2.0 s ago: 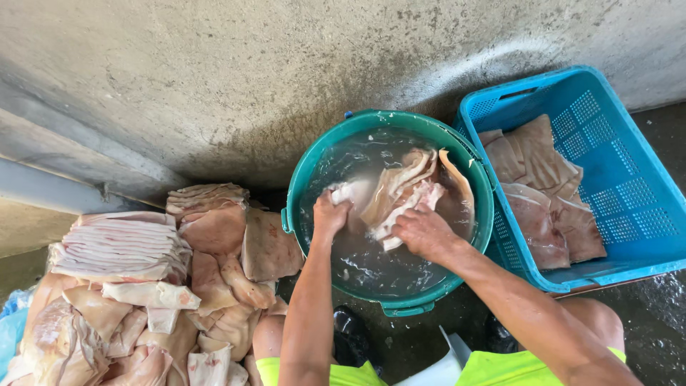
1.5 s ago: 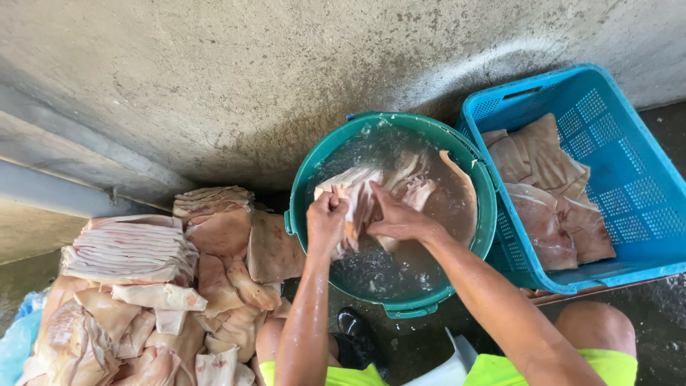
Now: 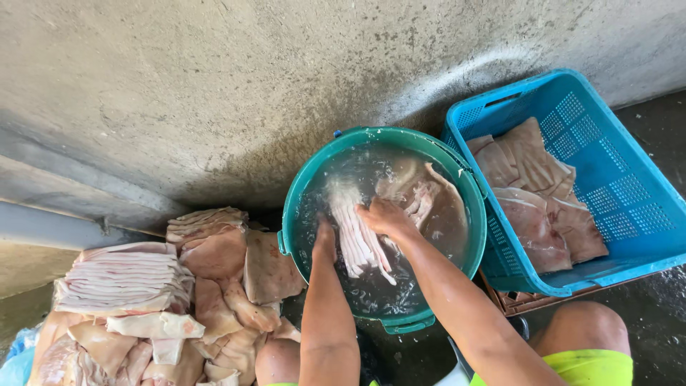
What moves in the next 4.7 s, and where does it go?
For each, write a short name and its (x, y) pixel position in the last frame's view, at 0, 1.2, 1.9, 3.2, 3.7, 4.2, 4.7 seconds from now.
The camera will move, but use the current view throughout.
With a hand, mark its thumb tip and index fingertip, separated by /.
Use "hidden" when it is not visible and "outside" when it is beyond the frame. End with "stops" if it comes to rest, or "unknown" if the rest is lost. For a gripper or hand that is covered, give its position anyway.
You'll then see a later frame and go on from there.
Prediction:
stack of pale pork skin sheets: (357, 231) (355, 232) (372, 221) (403, 262) (405, 269) (377, 253) (383, 254)
left hand: (321, 213)/(333, 222) (330, 198)/(353, 199) (348, 198)/(372, 201) (370, 227)/(369, 229) (381, 224)/(385, 231) (344, 229)/(336, 224) (346, 253)/(343, 246)
right hand: (356, 208)/(376, 207) (370, 194)/(362, 197) (386, 183)/(381, 183) (397, 227)/(396, 229) (414, 238)/(416, 242) (423, 246)/(422, 241) (400, 236)/(401, 222)

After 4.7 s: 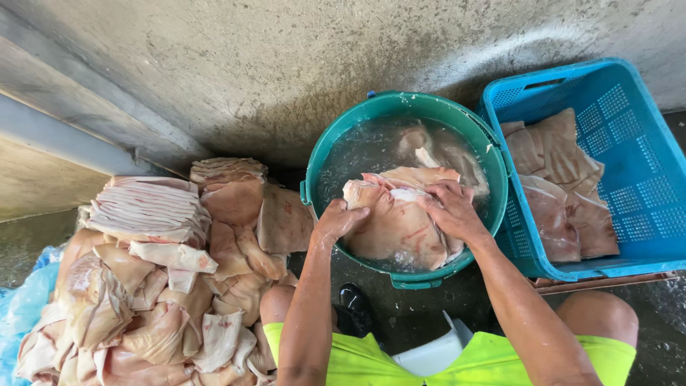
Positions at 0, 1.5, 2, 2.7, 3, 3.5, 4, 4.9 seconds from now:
stack of pale pork skin sheets: (402, 218) (411, 196) (415, 191) (406, 197) (411, 198) (414, 194) (411, 201) (410, 204)
left hand: (366, 211)/(363, 205) (394, 213)/(384, 169) (403, 205)/(390, 162) (415, 203)/(403, 161) (420, 201)/(404, 165) (417, 199)/(412, 170) (424, 205)/(425, 173) (415, 189)/(421, 175)
right hand: (422, 202)/(425, 189) (407, 223)/(401, 211) (412, 219)/(402, 218) (421, 236)/(413, 229) (426, 236)/(417, 228) (398, 226)/(401, 226) (414, 233)/(408, 229) (421, 244)/(418, 239)

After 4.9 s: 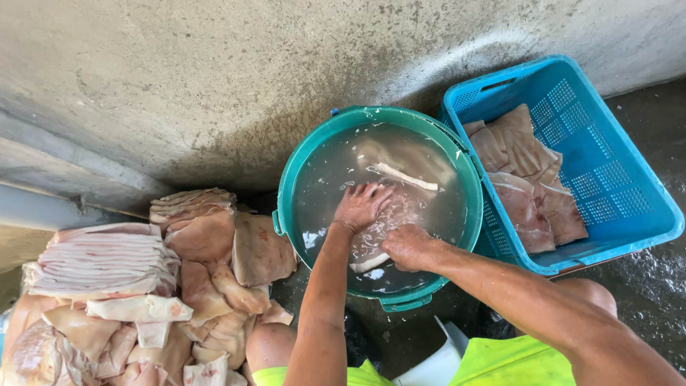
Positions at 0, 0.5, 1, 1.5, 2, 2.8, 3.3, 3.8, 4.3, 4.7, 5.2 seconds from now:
stack of pale pork skin sheets: (384, 220) (380, 212) (371, 218) (379, 220) (385, 226) (384, 215) (385, 211) (389, 214) (391, 210) (387, 205) (375, 208)
left hand: (387, 205)/(391, 189) (387, 195)/(372, 168) (334, 199)/(326, 199) (346, 203)/(351, 207) (359, 205)/(356, 194) (362, 214)/(342, 189) (370, 220)/(336, 189) (374, 221)/(340, 184) (371, 219)/(354, 187) (380, 221)/(359, 194) (361, 222)/(351, 211)
right hand: (401, 259)/(397, 255) (404, 239)/(398, 240) (380, 168)/(372, 160) (390, 208)/(391, 199) (416, 186)/(404, 195) (362, 229)/(367, 226) (382, 239)/(383, 237) (387, 245)/(389, 244) (393, 254)/(393, 249) (427, 168)/(429, 156) (419, 164)/(422, 161)

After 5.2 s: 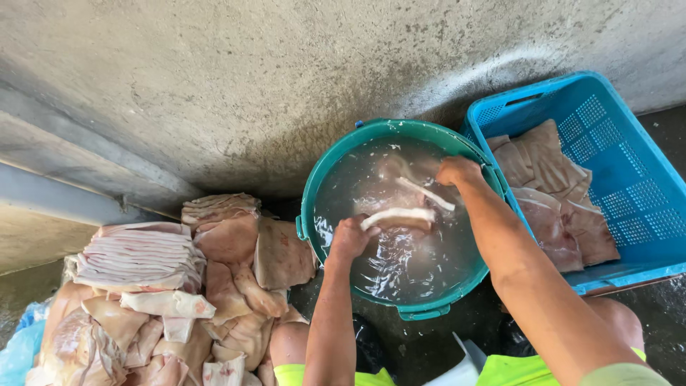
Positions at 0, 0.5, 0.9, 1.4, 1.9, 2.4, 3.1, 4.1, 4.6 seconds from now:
bundle of folded pork skins: (420, 184) (430, 180) (419, 186) (401, 197) (408, 199) (394, 185) (381, 174) (381, 174) hidden
stack of pale pork skin sheets: (394, 217) (379, 209) (362, 208) (351, 213) (374, 213) (365, 203) (352, 230) (352, 230) hidden
left hand: (379, 229)/(371, 218) (360, 215)/(353, 208) (344, 213)/(332, 209) (354, 223)/(338, 212) (366, 226)/(369, 215) (368, 224)/(353, 194) (381, 206)/(378, 183) (235, 366)/(210, 345) outside
right hand: (440, 176)/(443, 173) (440, 183)/(446, 173) (441, 182)/(441, 174) (398, 181)/(394, 179) (427, 178)/(432, 175) (397, 208)/(410, 173) (390, 198)/(384, 189) (231, 358)/(226, 345) outside

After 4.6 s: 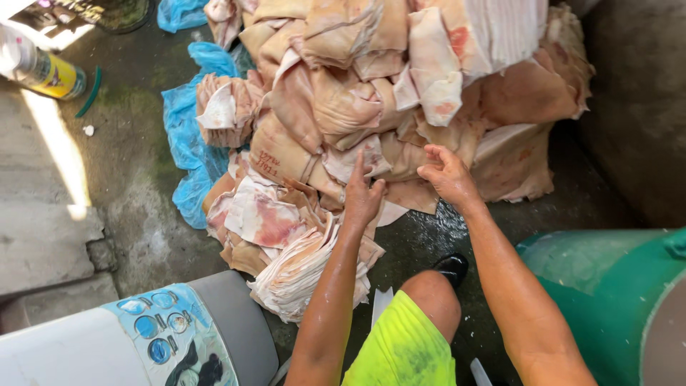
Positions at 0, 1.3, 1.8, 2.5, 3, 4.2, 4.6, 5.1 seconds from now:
white and pink pork skin bundle: (260, 214) (260, 214) (252, 214) (250, 217) (242, 220) (679, 301) (638, 265) (670, 306)
left hand: (381, 182)/(358, 149) (238, 245)/(240, 245) (249, 226)/(226, 228) (249, 226)/(248, 218) (236, 221)/(242, 213) (663, 288)/(666, 247) (602, 255)/(595, 216) (576, 230)/(569, 174)
right hand: (420, 169)/(427, 147) (294, 233)/(303, 233) (281, 226)/(290, 223) (272, 239)/(273, 230) (269, 230)/(268, 218) outside (653, 292)/outside (577, 209)/(621, 174)

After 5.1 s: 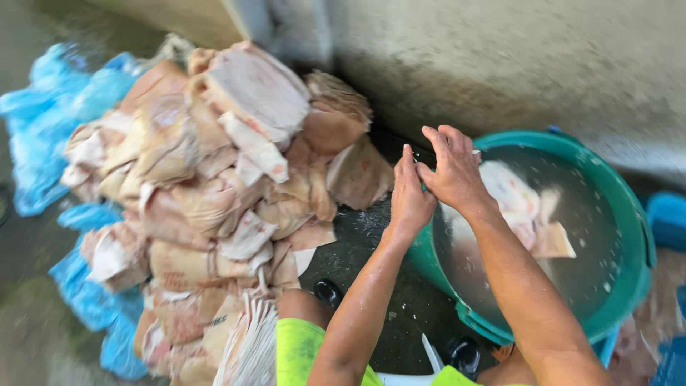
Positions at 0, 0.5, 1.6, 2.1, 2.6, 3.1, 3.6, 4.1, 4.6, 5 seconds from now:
red-streaked tan pork skin bundle: (184, 313) (184, 313) (184, 313) (187, 341) (197, 337) (194, 335) (186, 337) (192, 324) (161, 374) outside
left hand: (433, 185)/(403, 144) (298, 276)/(254, 284) (253, 334)/(251, 349) (261, 314)/(245, 345) (262, 318)/(233, 341) (247, 324)/(241, 333) (231, 326)/(217, 340) (226, 321)/(217, 320) (210, 354)/(206, 341) (202, 379)/(203, 378)
right hand: (420, 167)/(429, 128) (305, 269)/(295, 234) (243, 294)/(242, 266) (227, 282)/(237, 259) (239, 286)/(254, 276) (230, 284)/(258, 287) (250, 293)/(256, 297) (235, 278)/(249, 274) (237, 310)/(242, 318) (238, 292)/(245, 298)

